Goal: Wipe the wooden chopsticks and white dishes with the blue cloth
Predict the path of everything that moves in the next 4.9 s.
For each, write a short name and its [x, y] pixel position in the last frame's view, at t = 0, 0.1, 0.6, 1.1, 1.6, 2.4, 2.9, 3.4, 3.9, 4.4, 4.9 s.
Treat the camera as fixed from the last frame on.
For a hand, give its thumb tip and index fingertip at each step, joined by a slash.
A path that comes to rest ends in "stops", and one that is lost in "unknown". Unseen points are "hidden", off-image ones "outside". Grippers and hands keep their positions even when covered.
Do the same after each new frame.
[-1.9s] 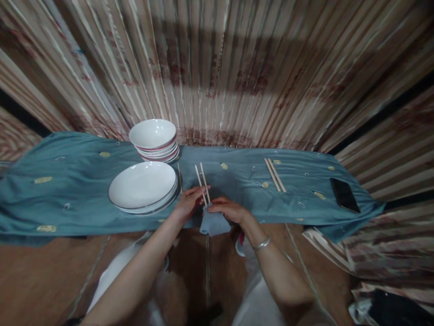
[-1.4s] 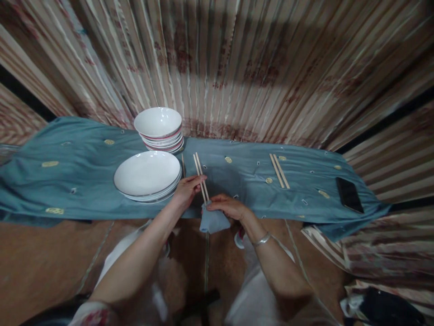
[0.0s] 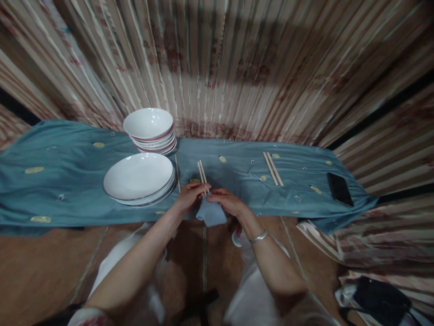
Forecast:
pair of wooden chopsticks: [205, 186] [206, 186] [200, 181] [210, 184] [201, 180] [203, 181] [199, 179] [215, 188] [214, 181] [215, 181] [218, 180]
blue cloth: [211, 212] [212, 213] [210, 219] [215, 211] [213, 216] [213, 213] [226, 220] [233, 207] [222, 209] stops
left hand: [211, 186]/[209, 188] [211, 186]/[211, 187] [205, 177]/[201, 180] [214, 183]/[215, 185] [205, 175]/[203, 177] [207, 178]/[206, 179] [203, 173]/[201, 176] [218, 182]/[215, 186] [219, 179]/[217, 184] [221, 180]/[218, 182] [223, 185]/[221, 181]
right hand: [205, 201]/[204, 201] [206, 198]/[204, 198] [203, 207]/[201, 209] [209, 195]/[208, 196] [205, 204]/[204, 206] [206, 200]/[206, 202] [219, 211]/[219, 213] [223, 189]/[222, 191] [215, 193]/[213, 191] [219, 192]/[216, 191] [221, 190]/[220, 192]

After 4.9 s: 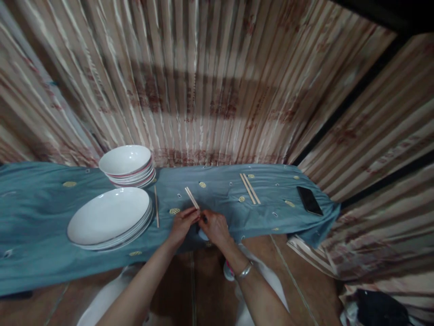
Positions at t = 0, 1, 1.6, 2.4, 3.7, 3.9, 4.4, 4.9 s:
pair of wooden chopsticks: [197, 207] [257, 187] stops
single wooden chopstick: [157, 206] [157, 206] [157, 206] [157, 206] [171, 205] [180, 209] [190, 194] [198, 188]
blue cloth: [203, 235] [264, 205] [261, 204] [210, 226] [196, 217] [195, 217] [193, 208] [192, 206]
left hand: [201, 212]/[200, 208] [201, 232]/[207, 224] [197, 229]/[203, 221] [176, 232]/[181, 223] [172, 224]/[178, 223] [168, 225]/[176, 219] [186, 215]/[188, 211] [189, 214]/[196, 211]
right hand: [202, 218]/[202, 219] [256, 191]/[261, 191] [253, 189]/[256, 188] [208, 207]/[205, 205] [203, 209]/[202, 204] [202, 210]/[201, 209] [195, 200]/[197, 206] [197, 201]/[197, 200]

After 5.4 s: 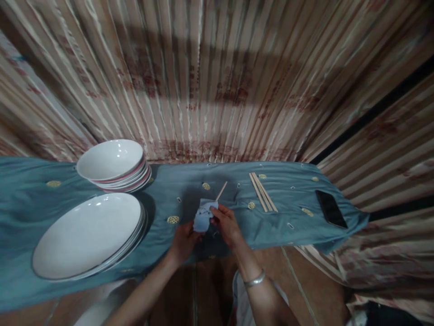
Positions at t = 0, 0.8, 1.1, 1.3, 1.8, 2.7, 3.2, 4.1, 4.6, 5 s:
single wooden chopstick: [214, 203] [213, 214] [215, 208] [212, 206] [210, 207] [206, 212] [205, 204] [209, 212] [207, 214] [206, 206]
blue cloth: [205, 216] [221, 199] [210, 208] [199, 218] [203, 210] [216, 197] [193, 215] [217, 199] [217, 199] [197, 213]
left hand: [202, 230]/[206, 231] [199, 229]/[196, 232] [200, 227]/[197, 232] [198, 225]/[195, 231] [198, 226]/[193, 228] [191, 223]/[190, 232] [191, 222]/[189, 230] [197, 226]/[191, 228] [193, 224]/[192, 232] [193, 222]/[192, 230]
right hand: [209, 208]/[207, 208] [229, 195]/[229, 199] [217, 203]/[215, 205] [205, 212]/[202, 214] [211, 204]/[209, 205] [224, 195]/[224, 197] [199, 210]/[198, 211] [226, 195]/[225, 197] [225, 196]/[225, 199] [203, 208]/[202, 208]

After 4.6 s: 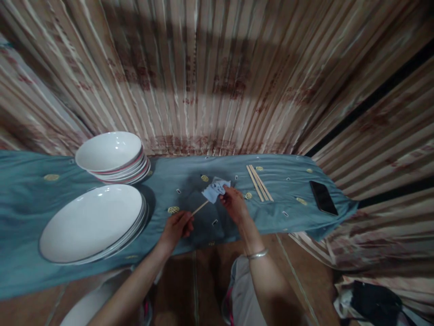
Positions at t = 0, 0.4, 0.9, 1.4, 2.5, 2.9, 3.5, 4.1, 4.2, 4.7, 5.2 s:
single wooden chopstick: [206, 202] [205, 195] [207, 195] [210, 202] [209, 193] [211, 194] [210, 201] [204, 195] [203, 196] [186, 212] [178, 216]
blue cloth: [216, 189] [196, 202] [197, 202] [219, 189] [197, 202] [207, 195] [224, 186] [194, 206] [193, 207] [189, 239] [185, 261]
left hand: [193, 212]/[192, 220] [192, 210]/[191, 218] [196, 214]/[191, 216] [196, 215]/[194, 221] [196, 215]/[193, 214] [196, 212]/[194, 217] [193, 212]/[192, 219] [194, 214]/[193, 217] [193, 214]/[192, 217] [183, 210]/[186, 207] [181, 211]/[179, 210]
right hand: [223, 186]/[223, 189] [202, 198]/[201, 198] [204, 196]/[203, 197] [227, 185]/[227, 186] [205, 198]/[204, 198] [215, 190]/[215, 191] [233, 184]/[233, 185] [199, 202]/[197, 202] [198, 202]/[197, 202] [190, 227]/[191, 230] [185, 248]/[187, 251]

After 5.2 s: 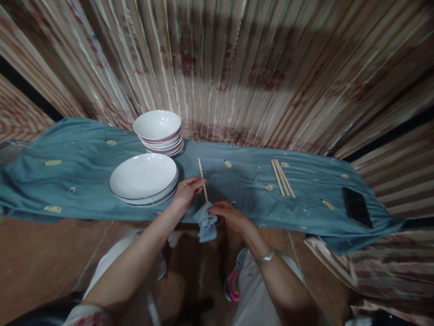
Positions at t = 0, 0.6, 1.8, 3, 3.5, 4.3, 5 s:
single wooden chopstick: [204, 185] [212, 188] [213, 187] [217, 180] [218, 183] [230, 194] [268, 174]
blue cloth: [206, 222] [211, 223] [214, 225] [218, 224] [241, 209] [245, 225] [274, 202]
left hand: [208, 180]/[205, 181] [215, 186]/[212, 187] [215, 182]/[211, 184] [217, 175]/[212, 176] [218, 176]/[213, 176] [231, 185]/[228, 186] [234, 209]/[240, 203]
right hand: [208, 211]/[207, 215] [214, 212]/[216, 218] [216, 213]/[217, 219] [219, 213]/[220, 218] [245, 200]/[238, 197] [230, 206]/[227, 209] [268, 185]/[268, 188]

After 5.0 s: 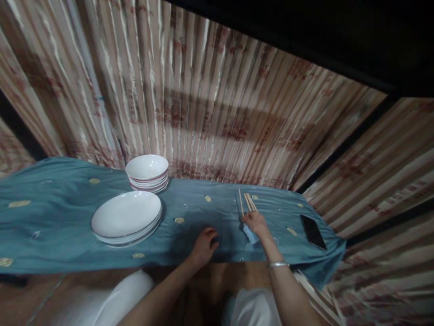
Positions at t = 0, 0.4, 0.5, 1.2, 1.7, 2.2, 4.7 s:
single wooden chopstick: [242, 207] [251, 209] [250, 209] [252, 213] stops
blue cloth: [250, 234] [262, 229] [261, 228] [241, 234] [202, 244] [192, 235] [148, 245]
left hand: [216, 245]/[221, 237] [216, 245]/[221, 238] [216, 245]/[221, 238] [215, 245]/[219, 237] [204, 241]/[205, 231] unknown
right hand: [244, 218]/[244, 221] [255, 211]/[258, 213] [256, 211]/[258, 213] [235, 217]/[234, 219] [202, 230]/[202, 222] [193, 233]/[195, 225] [146, 222]/[160, 209]

